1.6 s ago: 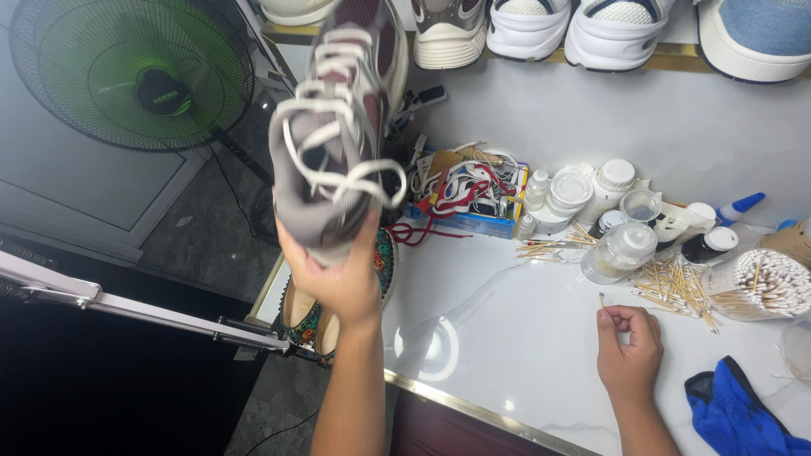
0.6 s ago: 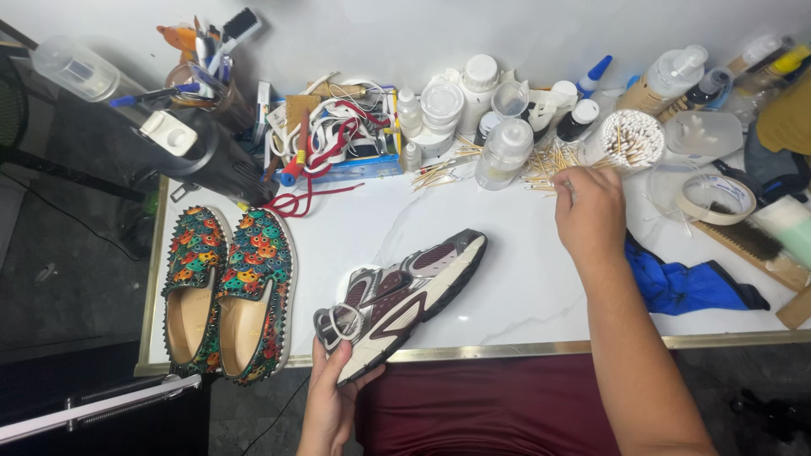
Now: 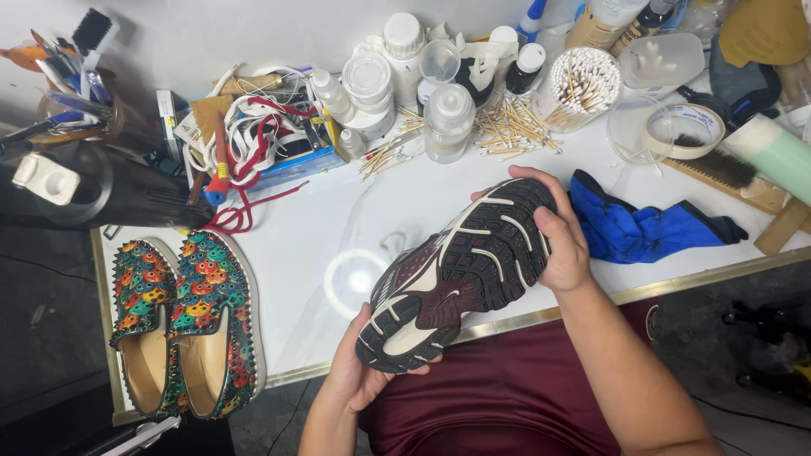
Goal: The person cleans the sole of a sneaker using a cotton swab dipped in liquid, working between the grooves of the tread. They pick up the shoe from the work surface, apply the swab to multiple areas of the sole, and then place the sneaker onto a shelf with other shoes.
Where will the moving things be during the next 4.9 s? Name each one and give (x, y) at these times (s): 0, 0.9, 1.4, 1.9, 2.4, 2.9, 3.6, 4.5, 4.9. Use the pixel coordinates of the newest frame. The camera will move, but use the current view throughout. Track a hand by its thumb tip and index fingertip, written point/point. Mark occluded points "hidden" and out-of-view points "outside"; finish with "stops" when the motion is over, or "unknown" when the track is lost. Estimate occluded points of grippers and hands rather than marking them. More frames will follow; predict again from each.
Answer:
maroon and white sneaker with black sole: (454, 272) (369, 294) (355, 272) (358, 278) (366, 279) (381, 274) stops
wooden cotton swab: hidden hidden (402, 200) (422, 216) (428, 214) (480, 143) (489, 124) (435, 255) (416, 255)
left hand: (364, 304)/(418, 307) (322, 225)/(394, 187) (282, 223)/(352, 190) (287, 229)/(355, 192) (294, 215)/(356, 186) (312, 201)/(373, 179) (317, 201)/(376, 178) (317, 208)/(375, 186) (320, 208)/(377, 190)
right hand: (542, 208)/(512, 170) (423, 189)/(423, 184) (405, 196)/(407, 190) (430, 211)/(430, 210) (430, 218)/(427, 210) (491, 154)/(491, 154) (503, 131)/(503, 133) (451, 258)/(443, 246) (438, 257)/(425, 245)

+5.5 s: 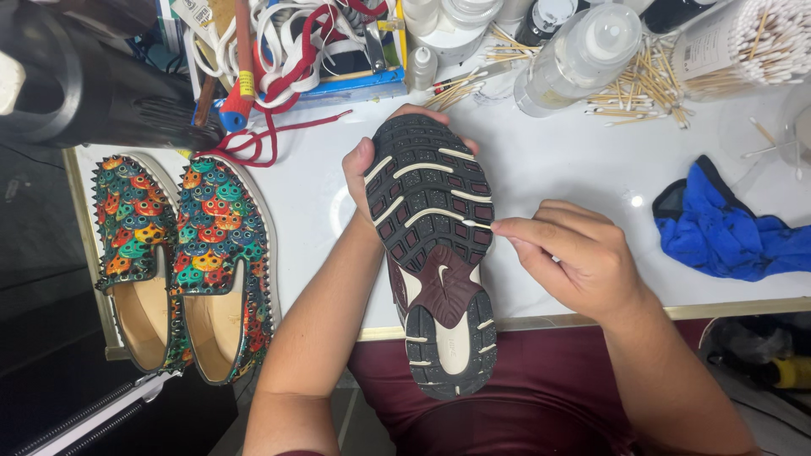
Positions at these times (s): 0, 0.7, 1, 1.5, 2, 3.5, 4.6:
maroon and white sneaker with black sole: (437, 253) (435, 248) (440, 251) (441, 253) (438, 254) (462, 259) (474, 253)
wooden cotton swab: (488, 227) (500, 222) (501, 220) (490, 219) (496, 222) (696, 20) (489, 204)
left hand: (361, 135)/(439, 123) (356, 135)/(434, 118) (358, 135)/(436, 116) (368, 134)/(441, 114) (368, 128)/(443, 113) (430, 101)/(516, 120) (437, 103)/(511, 118)
right hand: (518, 231)/(506, 218) (524, 226)/(515, 216) (521, 221)/(515, 212) (517, 226)/(508, 214) (521, 227)/(515, 216) (716, 34)/(722, 21) (504, 198)/(492, 184)

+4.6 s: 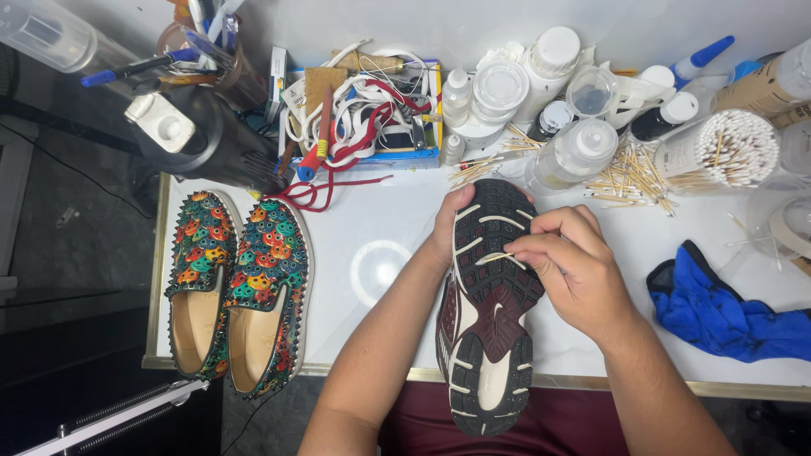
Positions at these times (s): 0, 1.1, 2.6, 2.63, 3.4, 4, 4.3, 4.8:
wooden cotton swab: (504, 256) (496, 258) (491, 265) (499, 258) (491, 266) (509, 255) (504, 257) (562, 234)
left hand: (468, 182)/(526, 198) (471, 182)/(528, 197) (468, 182)/(528, 196) (468, 182)/(528, 196) (466, 187)/(526, 198) (468, 188)/(529, 198) (465, 188)/(526, 199) (455, 196)/(525, 205)
right hand: (516, 253)/(507, 241) (517, 249)/(485, 242) (512, 269)/(488, 261) (512, 266)/(488, 258) (511, 267)/(488, 260) (532, 253)/(506, 244) (532, 256)/(504, 246) (576, 237)/(574, 233)

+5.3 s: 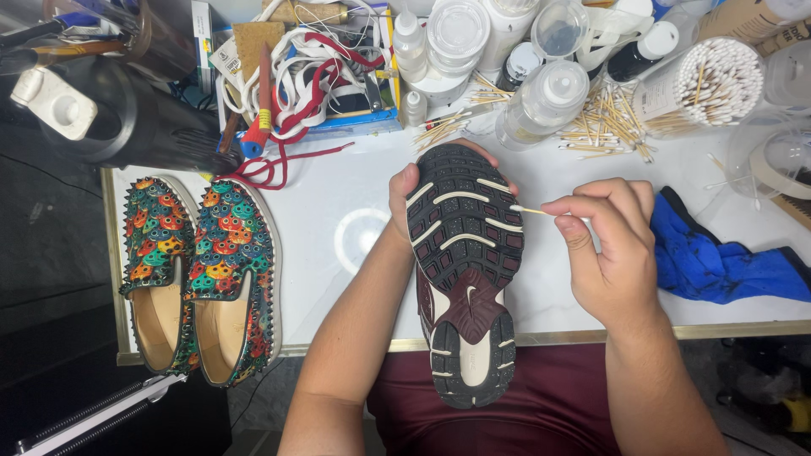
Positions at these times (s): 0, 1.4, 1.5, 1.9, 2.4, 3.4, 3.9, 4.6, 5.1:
maroon and white sneaker with black sole: (466, 274) (461, 269) (465, 273) (451, 267) (443, 238) (439, 271) (441, 279) (451, 278) (454, 280)
wooden cotton swab: (535, 210) (526, 206) (512, 205) (519, 200) (511, 179) (632, 98) (607, 93) (459, 226) (454, 199)
left hand: (410, 164)/(490, 167) (408, 161)/(485, 159) (413, 159)/(487, 161) (400, 151)/(477, 152) (387, 124)/(465, 125) (392, 141)/(472, 146) (397, 150)/(474, 157) (408, 153)/(482, 160) (410, 153)/(479, 160)
right hand: (556, 213)/(552, 208) (540, 216)/(533, 201) (532, 215)/(524, 201) (538, 211)/(530, 198) (521, 194)/(510, 180) (642, 95)/(643, 84) (611, 86)/(611, 76) (475, 227)/(475, 214) (466, 199)/(461, 187)

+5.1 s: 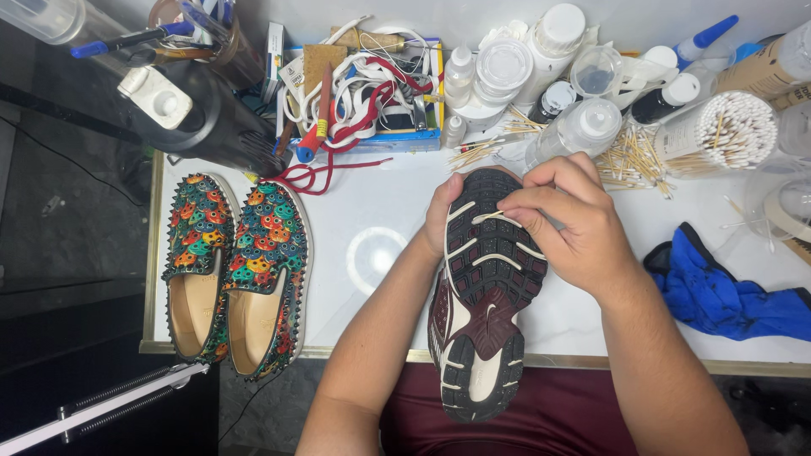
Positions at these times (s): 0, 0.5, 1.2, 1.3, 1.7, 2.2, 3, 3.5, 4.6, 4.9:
maroon and white sneaker with black sole: (485, 294) (493, 299) (492, 299) (489, 297) (490, 298) (493, 297) (492, 295) (491, 296) (489, 277) (491, 272)
wooden cotton swab: (498, 214) (487, 230) (483, 233) (503, 219) (695, 126) (686, 114) (680, 121) stops
left hand: (454, 173)/(515, 186) (470, 181)/(519, 193) (470, 180)/(521, 193) (467, 177)/(520, 192) (472, 171)/(533, 196) (473, 174)/(533, 199) (471, 172)/(532, 196) (470, 171)/(532, 196) (430, 161)/(505, 170) (428, 163)/(503, 166)
right hand: (508, 215)/(506, 204) (499, 228)/(494, 219) (494, 235)/(492, 225) (519, 218)/(522, 211) (613, 134)/(663, 127) (597, 129)/(668, 123) (601, 138)/(666, 138) (602, 140)/(668, 142) (604, 143)/(642, 136) (605, 144)/(639, 136)

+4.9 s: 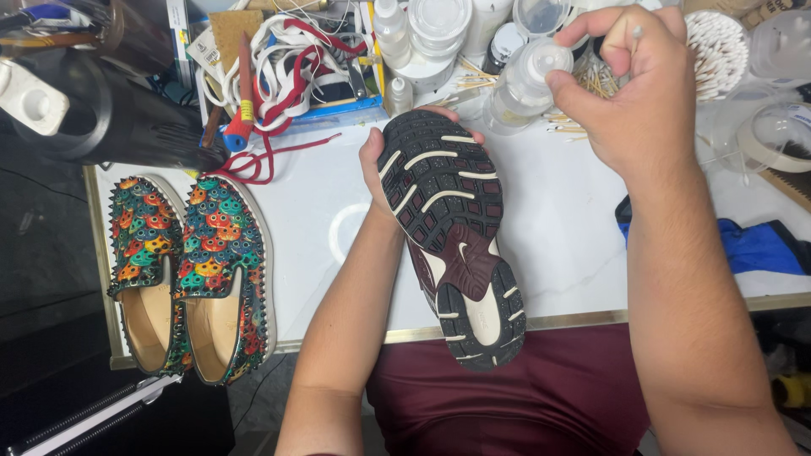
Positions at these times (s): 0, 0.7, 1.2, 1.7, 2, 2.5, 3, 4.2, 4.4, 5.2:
wooden cotton swab: (636, 41) (583, 167) (616, 74) (592, 103) (506, 224) (492, 219) (479, 215) (510, 213) (495, 217) (465, 222)
left hand: (369, 127)/(453, 121) (369, 140)/(459, 127) (376, 136)/(464, 124) (371, 136)/(459, 123) (365, 137)/(450, 124) (361, 138)/(442, 125) (364, 141)/(443, 127) (355, 143)/(424, 121) (357, 144)/(429, 126) (382, 142)/(460, 134)
right hand: (559, 83)/(593, 70) (572, 176)/(573, 183) (609, 75)/(628, 63) (585, 109)/(590, 105) (512, 229)/(514, 218) (513, 227)/(501, 213) (501, 226)/(488, 207) (522, 214)/(516, 203) (511, 221)/(502, 208) (484, 225)/(469, 213)

